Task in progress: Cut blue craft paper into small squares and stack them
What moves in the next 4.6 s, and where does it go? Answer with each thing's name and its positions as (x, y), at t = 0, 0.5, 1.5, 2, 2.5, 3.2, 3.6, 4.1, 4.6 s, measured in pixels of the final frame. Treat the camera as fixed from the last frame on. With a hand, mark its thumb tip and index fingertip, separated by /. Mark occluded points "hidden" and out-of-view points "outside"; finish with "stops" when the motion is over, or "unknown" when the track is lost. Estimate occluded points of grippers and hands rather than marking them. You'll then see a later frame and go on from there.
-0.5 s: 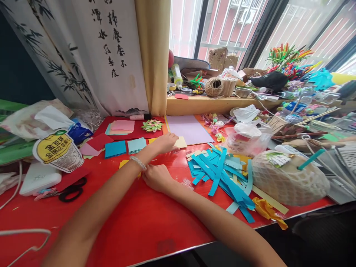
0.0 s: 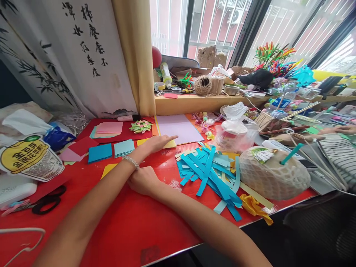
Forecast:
pale yellow paper square: (169, 143) (171, 142) (168, 139) (169, 140) (171, 142) (170, 142) (170, 142) (139, 128) (140, 164)
right hand: (131, 176)/(132, 178) (131, 176)/(132, 179) (130, 176)/(132, 178) (131, 176)/(131, 178) (131, 176)/(129, 177) (131, 176)/(131, 178) (130, 176)/(129, 177) (143, 152)/(139, 156) (146, 162)/(143, 160)

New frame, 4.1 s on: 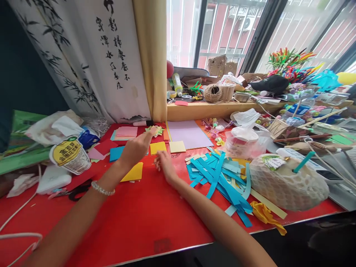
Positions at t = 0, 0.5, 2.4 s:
pale yellow paper square: (154, 132) (153, 165) (155, 156)
golden yellow paper squares: (133, 172) (128, 173) (130, 162)
left hand: (149, 140)/(156, 129) (132, 171)/(134, 163) (134, 164)/(133, 153)
right hand: (156, 154)/(153, 158) (159, 163)/(156, 162) (160, 161)/(156, 154)

